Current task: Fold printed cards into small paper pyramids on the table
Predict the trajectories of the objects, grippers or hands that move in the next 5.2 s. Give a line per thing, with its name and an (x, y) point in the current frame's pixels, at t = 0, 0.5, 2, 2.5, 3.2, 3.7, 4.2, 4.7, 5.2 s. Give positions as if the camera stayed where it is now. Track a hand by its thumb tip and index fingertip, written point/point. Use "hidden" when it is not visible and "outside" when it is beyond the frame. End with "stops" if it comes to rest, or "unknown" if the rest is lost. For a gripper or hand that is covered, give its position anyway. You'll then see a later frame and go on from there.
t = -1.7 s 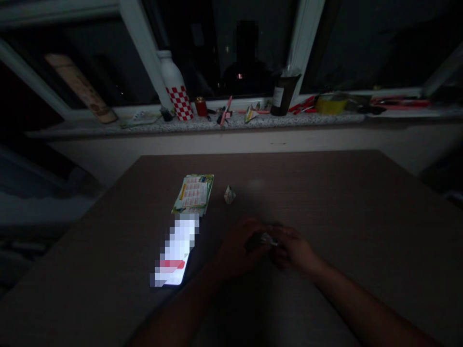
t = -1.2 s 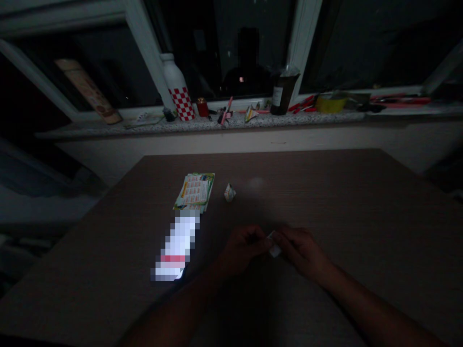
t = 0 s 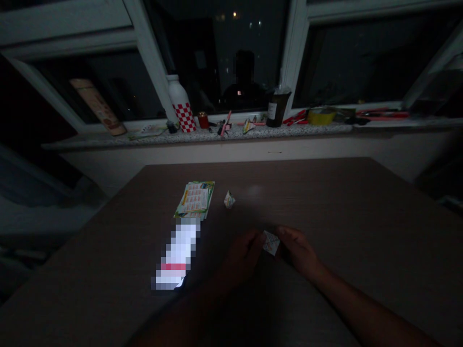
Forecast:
folded printed paper pyramid: (271, 243) (265, 236) (268, 237) (280, 236) (273, 254) (266, 242) (272, 252) (268, 250) (267, 249)
left hand: (264, 234)/(262, 249) (262, 240)/(264, 236) (252, 233)/(253, 236) (269, 254)/(269, 255) (273, 249)/(271, 259) (263, 241)/(264, 248) (269, 251)/(268, 258) (267, 251)/(268, 256) (266, 249)/(266, 254)
right hand: (276, 229)/(275, 250) (270, 239)/(266, 240) (277, 228)/(274, 229) (289, 219)/(286, 222) (274, 231)/(272, 231) (270, 243)/(276, 255) (273, 242)/(278, 261) (273, 240)/(279, 264) (272, 244)/(278, 267)

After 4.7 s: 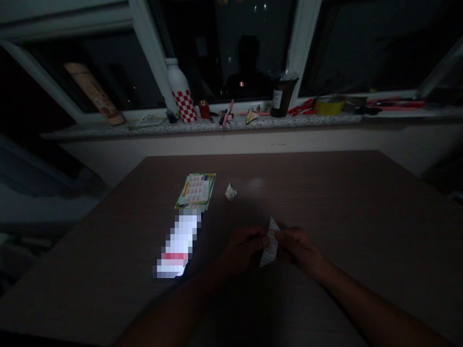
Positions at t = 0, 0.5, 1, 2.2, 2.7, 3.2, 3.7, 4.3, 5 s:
folded printed paper pyramid: (271, 242) (270, 241) (270, 237) (262, 227) (261, 226) (263, 229) (273, 248) (274, 260) (273, 235)
left hand: (270, 242)/(270, 247) (269, 240)/(269, 246) (269, 236)/(268, 244) (263, 228)/(261, 242) (260, 227)/(260, 238) (263, 229)/(262, 239) (273, 240)/(273, 249) (277, 247)/(267, 263) (271, 237)/(277, 246)
right hand: (276, 232)/(282, 256) (275, 236)/(281, 259) (271, 238)/(281, 260) (271, 234)/(271, 250) (270, 234)/(272, 248) (271, 232)/(271, 243) (272, 238)/(279, 251) (274, 237)/(282, 260) (281, 222)/(277, 232)

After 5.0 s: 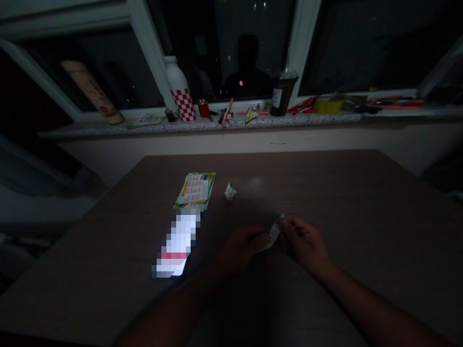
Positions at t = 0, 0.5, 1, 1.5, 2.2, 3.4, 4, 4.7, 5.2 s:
folded printed paper pyramid: (273, 234) (269, 230) (269, 234) (271, 238) (271, 244) (272, 225) (274, 224) (264, 223) (263, 224)
left hand: (271, 236)/(277, 245) (267, 233)/(268, 233) (269, 234)/(267, 239) (269, 239)/(268, 244) (264, 243)/(264, 251) (266, 228)/(263, 230) (268, 233)/(274, 225) (263, 226)/(265, 230) (265, 231)/(264, 232)
right hand: (281, 221)/(277, 231) (273, 228)/(275, 238) (271, 233)/(271, 239) (270, 238)/(270, 242) (268, 244)/(270, 242) (275, 226)/(277, 235) (276, 226)/(271, 214) (270, 228)/(271, 218) (270, 230)/(274, 228)

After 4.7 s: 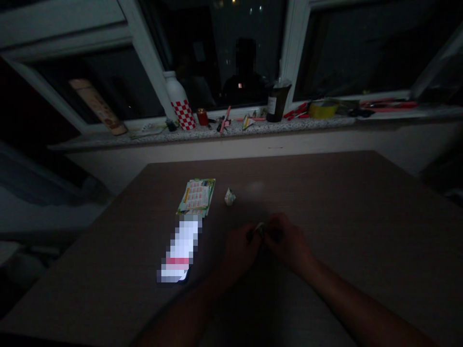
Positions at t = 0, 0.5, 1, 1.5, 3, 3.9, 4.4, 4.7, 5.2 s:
folded printed paper pyramid: (260, 229) (259, 231) (258, 228) (253, 235) (238, 197) stops
left hand: (260, 231)/(262, 235) (262, 237)/(261, 237) (259, 234)/(258, 233) (256, 231)/(256, 238) (251, 230)/(249, 222) (207, 206)/(202, 205) (209, 204)/(202, 201) (204, 198)/(200, 199) (208, 201)/(202, 203)
right hand: (266, 234)/(267, 224) (266, 235)/(270, 234) (263, 242)/(254, 230) (260, 241)/(249, 233) (243, 197)/(243, 200) (261, 223)/(256, 224) stops

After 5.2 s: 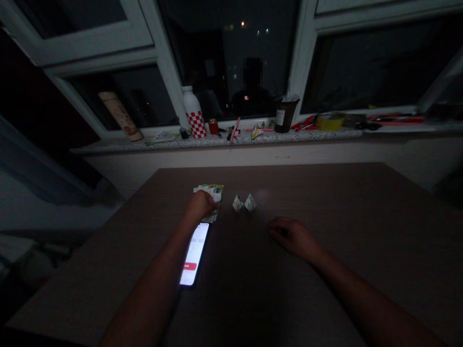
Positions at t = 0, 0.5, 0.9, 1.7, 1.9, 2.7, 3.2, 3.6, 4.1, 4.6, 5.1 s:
green and white printed card: (205, 196) (261, 217) (281, 249) (281, 248) (279, 244) stops
left hand: (218, 205)/(212, 207) (258, 220)/(254, 224) (275, 234)/(270, 237) (270, 234)/(267, 241) (268, 233)/(266, 240) (268, 232)/(270, 239) stops
right hand: (272, 232)/(268, 232) (273, 236)/(274, 201) (276, 249)/(274, 239) (278, 240)/(275, 235) (281, 236)/(280, 232) (280, 236)/(279, 232) (280, 236)/(278, 232) (280, 236)/(278, 232) (281, 235)/(279, 232) stops

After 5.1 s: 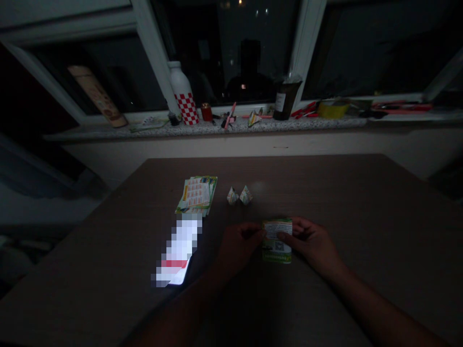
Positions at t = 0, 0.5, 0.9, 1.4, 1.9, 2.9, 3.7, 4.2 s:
green and white printed card: (277, 240) (277, 239) (277, 239) (278, 240) (277, 240) (271, 241) (264, 240) (265, 240)
left hand: (265, 232)/(266, 233) (265, 232)/(265, 232) (266, 233)/(266, 232) (265, 232)/(265, 233) (264, 232)/(265, 233) (260, 228)/(262, 232) (254, 229)/(254, 231) (253, 229)/(254, 230)
right hand: (279, 235)/(280, 227) (280, 234)/(282, 225) (280, 234)/(282, 225) (280, 235)/(281, 227) (280, 235)/(281, 226) (277, 234)/(276, 223) (273, 234)/(270, 224) (276, 240)/(272, 230)

